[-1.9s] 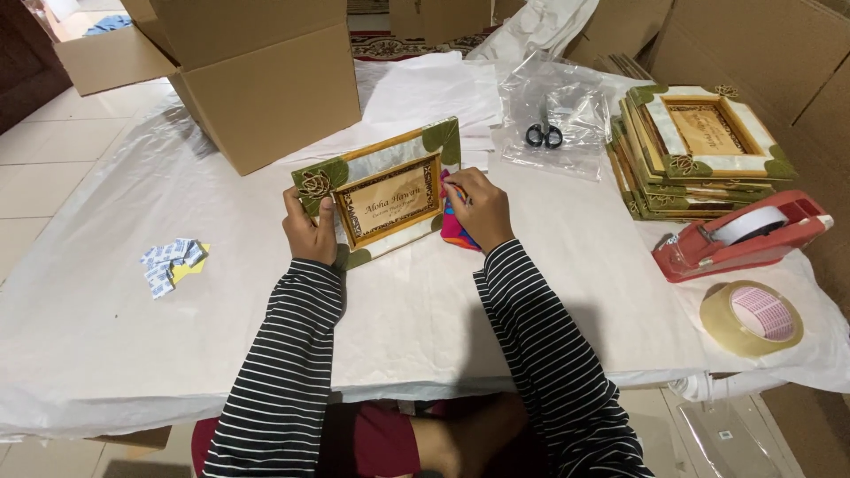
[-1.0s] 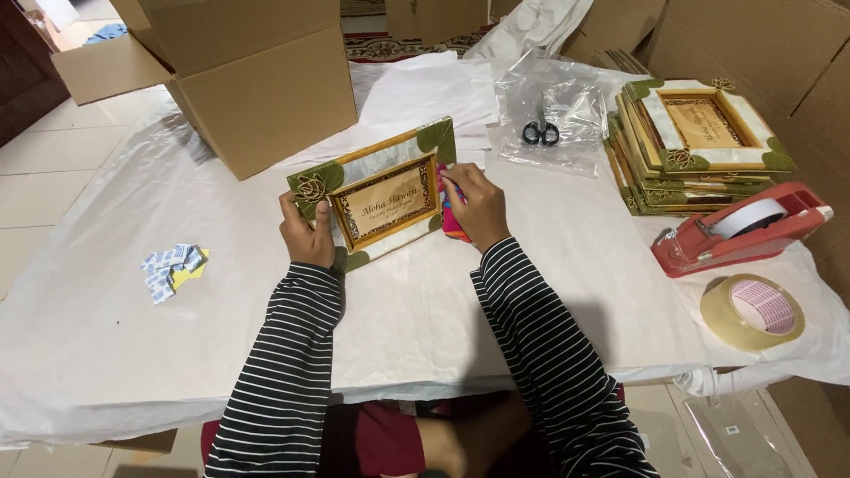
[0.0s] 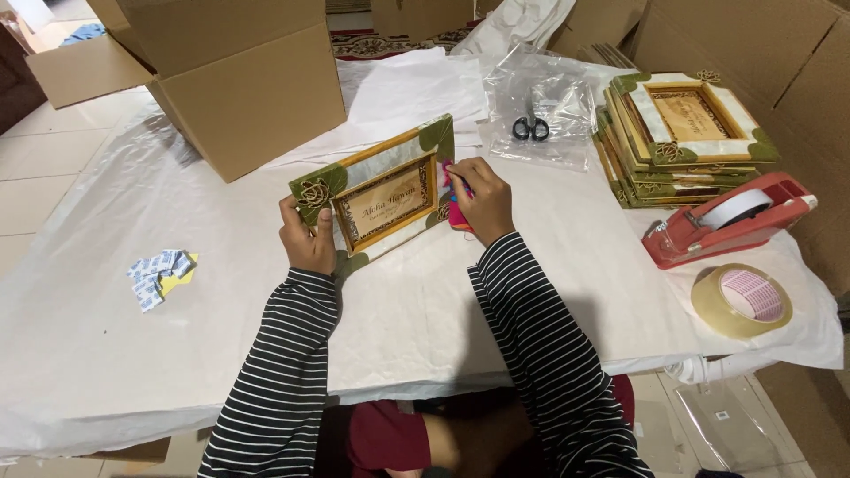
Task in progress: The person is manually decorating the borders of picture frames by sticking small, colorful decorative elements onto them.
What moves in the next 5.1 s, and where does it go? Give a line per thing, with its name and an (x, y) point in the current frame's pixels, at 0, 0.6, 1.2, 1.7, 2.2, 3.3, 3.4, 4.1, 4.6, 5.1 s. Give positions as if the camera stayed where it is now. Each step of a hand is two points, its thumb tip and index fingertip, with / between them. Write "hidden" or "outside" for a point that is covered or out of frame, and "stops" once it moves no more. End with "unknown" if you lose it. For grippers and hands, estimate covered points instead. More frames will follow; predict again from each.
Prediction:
pink and blue multicolored cloth: (458, 207) (463, 216) (450, 225) (451, 237) (426, 189) (441, 203) (441, 194) (432, 207) (434, 219) (431, 254)
right hand: (451, 175)/(448, 169) (459, 174)/(457, 171) (438, 189)/(437, 186) (431, 198)/(431, 195) (431, 194)/(422, 194) (436, 185)/(428, 181) (435, 180)/(429, 175) (431, 196)/(430, 197) (429, 209)/(428, 205) (409, 225)/(405, 219)

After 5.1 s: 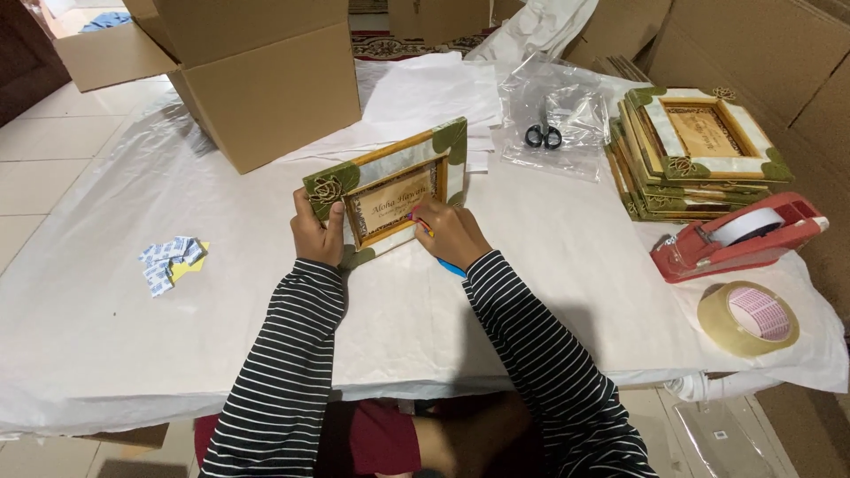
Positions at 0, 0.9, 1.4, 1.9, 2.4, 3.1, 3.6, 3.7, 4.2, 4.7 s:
pink and blue multicolored cloth: (438, 252) (405, 259) (441, 259) (429, 249) (368, 233) (376, 227) (377, 231) (379, 229) (397, 217) (407, 215)
left hand: (335, 201)/(324, 190) (335, 202)/(324, 191) (339, 199)/(326, 189) (338, 198)/(328, 188) (344, 203)/(330, 188) (352, 210)/(340, 191) (360, 203)/(337, 192) stops
right hand: (418, 223)/(414, 216) (389, 245)/(380, 242) (427, 223)/(418, 218) (416, 220)/(410, 219) (376, 248)/(369, 243) (378, 238)/(367, 209) (370, 246)/(371, 205) (371, 242)/(377, 200) (390, 214)/(406, 181) (406, 202)/(413, 188)

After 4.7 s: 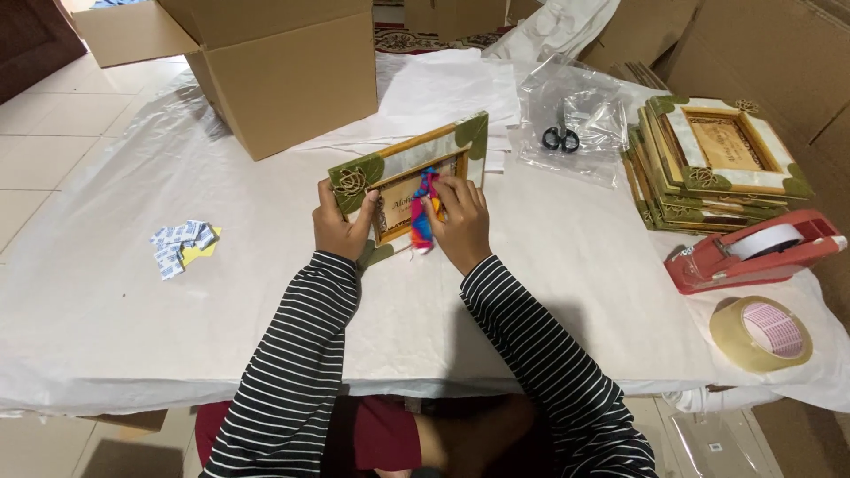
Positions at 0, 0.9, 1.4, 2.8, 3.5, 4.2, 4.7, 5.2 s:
pink and blue multicolored cloth: (424, 211) (424, 208) (420, 211) (393, 231) (390, 202) (407, 209) (405, 192) (455, 157)
left hand: (373, 192)/(350, 182) (382, 197)/(360, 186) (375, 203)/(358, 191) (382, 213)/(364, 192) (378, 217)/(361, 188) (378, 215)/(360, 187) (382, 217)/(362, 190) (386, 203)/(360, 188)
right hand: (423, 198)/(431, 184) (403, 227)/(403, 222) (421, 213)/(423, 208) (395, 238)/(387, 236) (377, 256)/(375, 237) (383, 254)/(380, 237) (388, 240)/(387, 216) (425, 200)/(441, 161)

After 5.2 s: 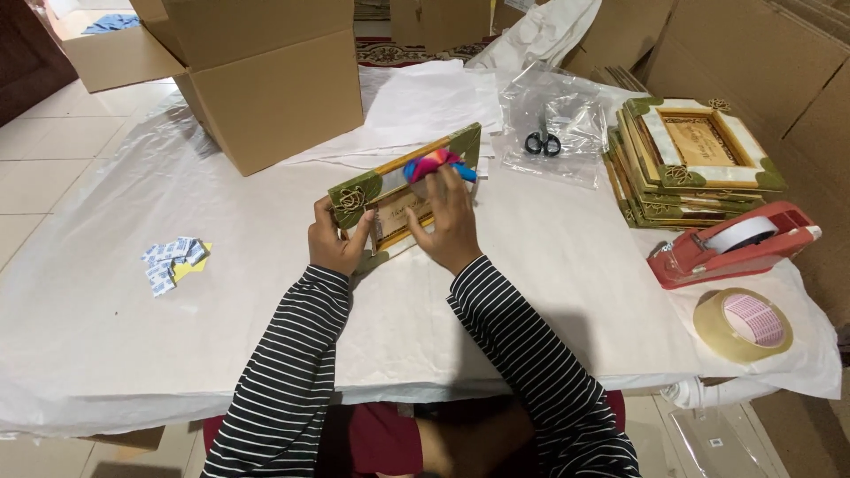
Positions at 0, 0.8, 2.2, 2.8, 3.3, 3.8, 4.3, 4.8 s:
pink and blue multicolored cloth: (436, 165) (398, 188) (390, 191) (415, 174) (458, 160) (406, 183) (397, 187) (448, 159)
right hand: (409, 208)/(422, 169) (378, 242)/(382, 206) (370, 250)/(373, 205) (387, 226)/(396, 183) (428, 197)/(455, 161) (381, 237)/(391, 190) (375, 239)/(382, 196) (415, 199)/(443, 165)

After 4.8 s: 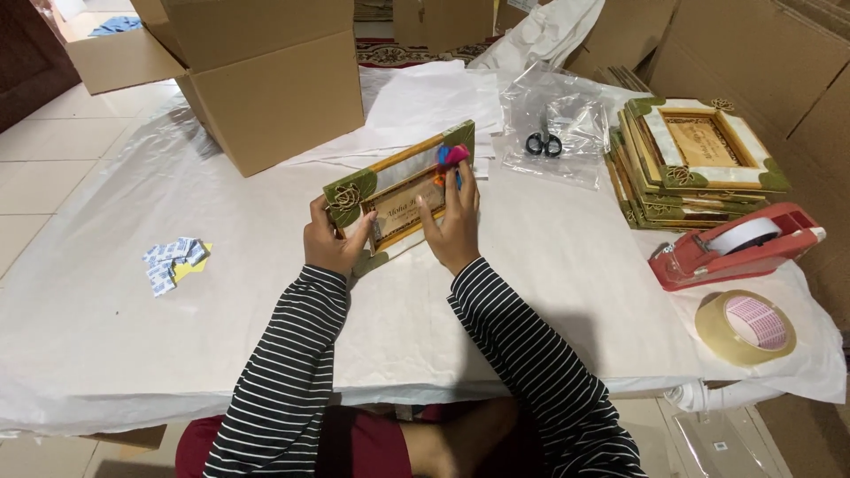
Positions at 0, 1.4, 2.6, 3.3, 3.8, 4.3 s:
pink and blue multicolored cloth: (452, 159) (441, 161) (440, 163) (386, 188) (451, 157) (400, 186)
right hand: (418, 199)/(446, 165) (413, 206)/(435, 168) (407, 205)/(433, 166) (369, 248)/(375, 202) (418, 199)/(446, 160) (374, 241)/(384, 193)

